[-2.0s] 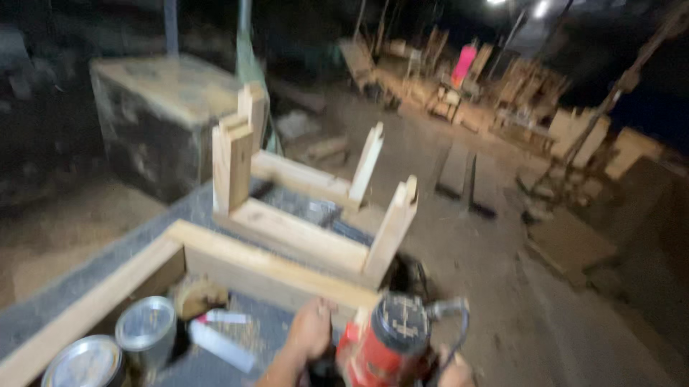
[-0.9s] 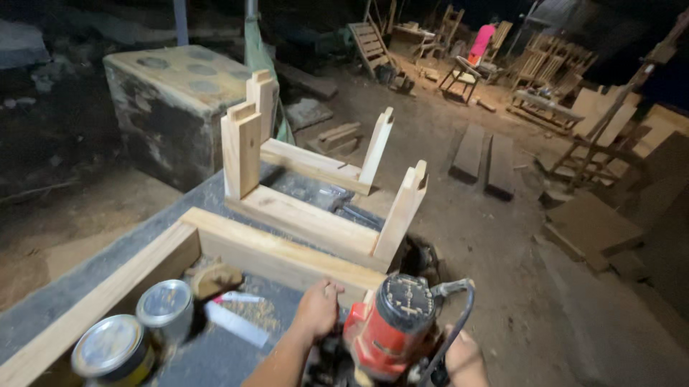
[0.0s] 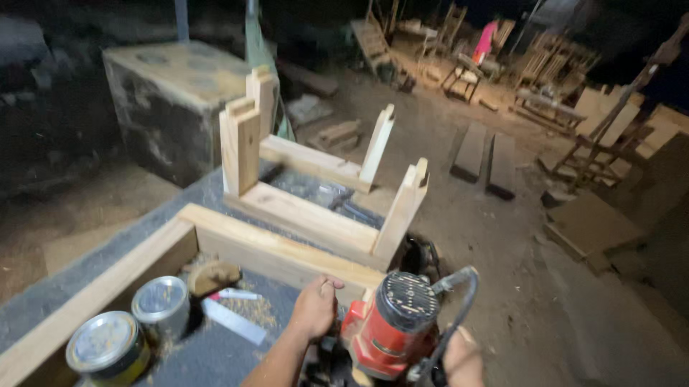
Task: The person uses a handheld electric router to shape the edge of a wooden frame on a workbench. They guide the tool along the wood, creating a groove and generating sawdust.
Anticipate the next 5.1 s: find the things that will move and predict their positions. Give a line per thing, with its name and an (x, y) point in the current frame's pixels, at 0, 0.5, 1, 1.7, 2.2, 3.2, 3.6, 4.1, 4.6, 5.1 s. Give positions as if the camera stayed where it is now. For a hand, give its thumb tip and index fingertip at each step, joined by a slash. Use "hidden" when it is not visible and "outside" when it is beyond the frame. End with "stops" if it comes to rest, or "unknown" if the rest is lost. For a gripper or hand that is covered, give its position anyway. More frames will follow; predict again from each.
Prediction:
right hand: (451, 327)/(441, 337) (445, 330)/(434, 330) (439, 309)/(430, 308) (451, 336)/(435, 336) (445, 340)/(435, 340) (439, 333)/(431, 331) (453, 331)/(443, 341) (448, 334)/(441, 345) (444, 328)/(433, 335) (431, 328)/(426, 327)

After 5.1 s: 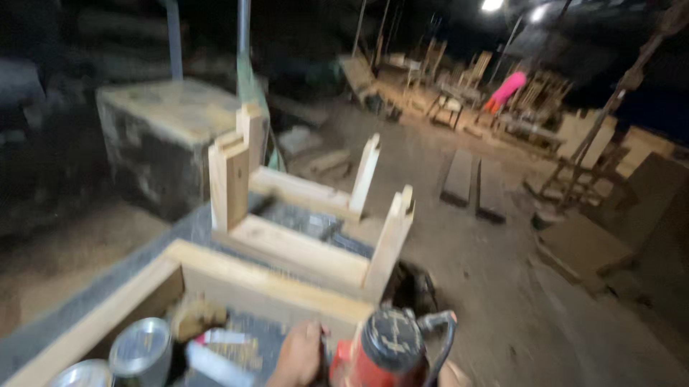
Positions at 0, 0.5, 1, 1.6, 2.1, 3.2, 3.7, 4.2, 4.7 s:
red and black electric router: (381, 358) (372, 337) (375, 352) (381, 353) (378, 366) (377, 358) (382, 355) (381, 353) (375, 354)
left hand: (314, 321)/(324, 329) (306, 307)/(318, 315) (310, 308)/(322, 322) (317, 317)/(323, 323) (310, 319)/(322, 329) (309, 317)/(314, 332) (312, 310)/(322, 330) (317, 311)/(316, 330) (314, 311)/(315, 333)
right hand: (423, 348)/(419, 347) (434, 347)/(426, 350) (442, 335)/(430, 324) (443, 349)/(434, 361) (440, 344)/(427, 349) (440, 341)/(428, 348) (446, 347)/(435, 365) (447, 349)/(434, 357) (441, 343)/(429, 352)

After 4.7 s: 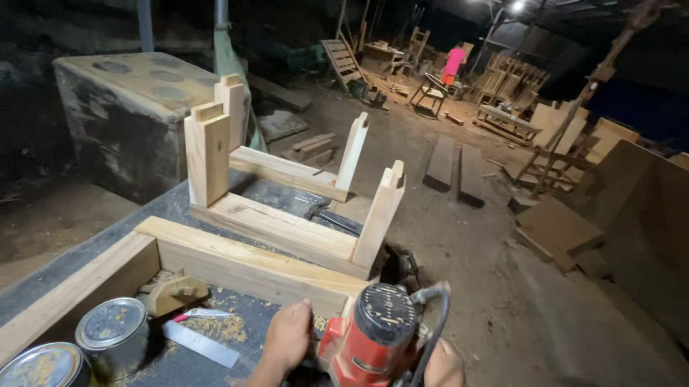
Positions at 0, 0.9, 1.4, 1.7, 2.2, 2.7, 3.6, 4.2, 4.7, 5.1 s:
left hand: (309, 298)/(309, 321) (307, 309)/(307, 324) (307, 306)/(306, 324) (308, 308)/(307, 320) (309, 312)/(306, 316) (306, 305)/(310, 328) (310, 308)/(310, 323) (308, 313)/(307, 315) (308, 311)/(311, 333) (309, 304)/(308, 317)
right hand: (434, 331)/(422, 341) (433, 341)/(427, 342) (430, 346)/(423, 345) (435, 344)/(426, 352) (433, 336)/(421, 341) (426, 333)/(420, 334) (446, 333)/(439, 352) (431, 346)/(426, 336) (434, 351)/(430, 346) (433, 336)/(428, 330)

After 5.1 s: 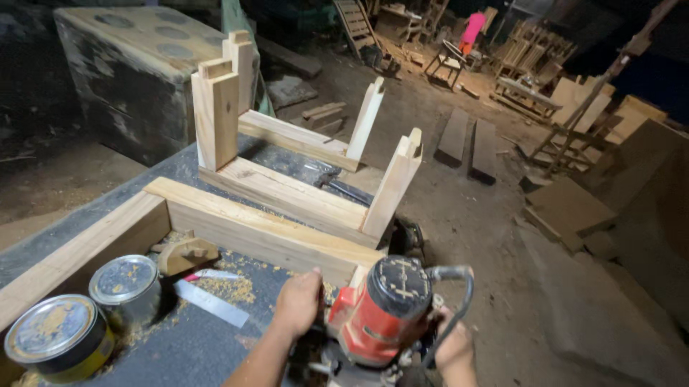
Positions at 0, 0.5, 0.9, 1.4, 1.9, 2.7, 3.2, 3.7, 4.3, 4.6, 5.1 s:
red and black electric router: (382, 315) (391, 315) (390, 310) (395, 313) (398, 312) (393, 322) (386, 328) (384, 333) (390, 312) (390, 314) (395, 320)
left hand: (317, 279)/(315, 292) (320, 270)/(322, 299) (314, 265)/(318, 291) (311, 265)/(316, 292) (310, 264)/(315, 292) (316, 272)/(322, 299) (317, 280)/(319, 305) (314, 282)/(317, 311) (317, 265)/(320, 291) (315, 266)/(322, 292) (314, 271)/(317, 298)
right hand: (438, 320)/(433, 314) (463, 312)/(450, 329) (459, 304)/(453, 306) (462, 303)/(457, 303) (468, 306)/(463, 303) (454, 318)/(450, 312) (447, 323)/(435, 316) (448, 324)/(433, 324) (459, 307)/(445, 312) (459, 308)/(444, 318) (463, 316)/(450, 326)

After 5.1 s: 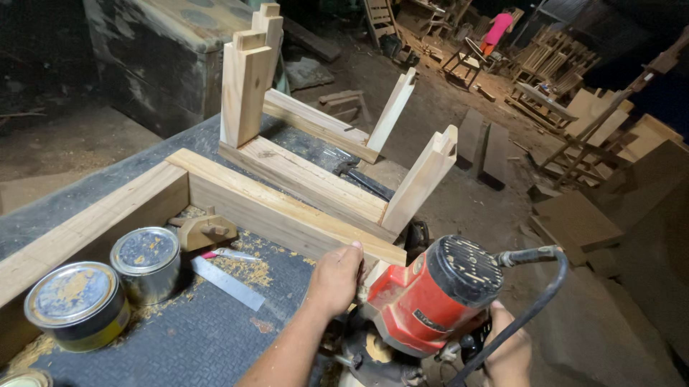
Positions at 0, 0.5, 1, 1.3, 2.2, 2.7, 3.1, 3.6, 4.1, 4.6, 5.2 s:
left hand: (355, 243)/(354, 272) (357, 243)/(358, 271) (355, 247)/(356, 274) (355, 244)/(354, 269) (356, 240)/(357, 268) (356, 242)/(355, 267) (355, 262)/(353, 269) (353, 244)/(352, 271) (357, 256)/(353, 267) (350, 248)/(350, 270) (354, 250)/(352, 276)
right hand: (497, 305)/(481, 314) (488, 312)/(490, 301) (488, 308)/(482, 296) (492, 313)/(487, 304) (494, 304)/(487, 305) (490, 309)/(485, 302) (480, 304)/(476, 301) (490, 313)/(486, 312) (468, 298)/(466, 294) (491, 311)/(482, 310) (494, 308)/(483, 306)

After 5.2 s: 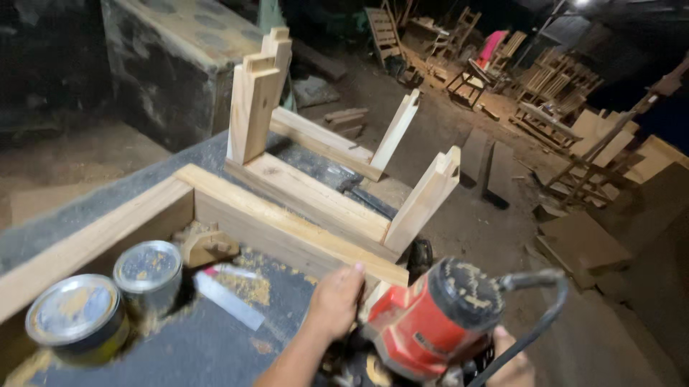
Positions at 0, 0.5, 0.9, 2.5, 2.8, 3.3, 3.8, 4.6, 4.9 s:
red and black electric router: (433, 320) (432, 312) (434, 314) (457, 315) (446, 316) (420, 312) (417, 307) (409, 302) (417, 301)
left hand: (357, 264)/(354, 290) (361, 253)/(361, 279) (361, 254)/(361, 281) (354, 256)/(364, 268) (360, 260)/(371, 269) (366, 269)/(363, 271) (342, 266)/(341, 271) (338, 267)/(335, 250) (344, 263)/(346, 253)
right hand: (498, 328)/(487, 326) (503, 317)/(486, 319) (499, 326)/(488, 326) (517, 334)/(510, 339) (499, 328)/(494, 334) (490, 327)/(477, 334) (506, 329)/(492, 337) (522, 340)/(493, 339) (520, 338)/(493, 337)

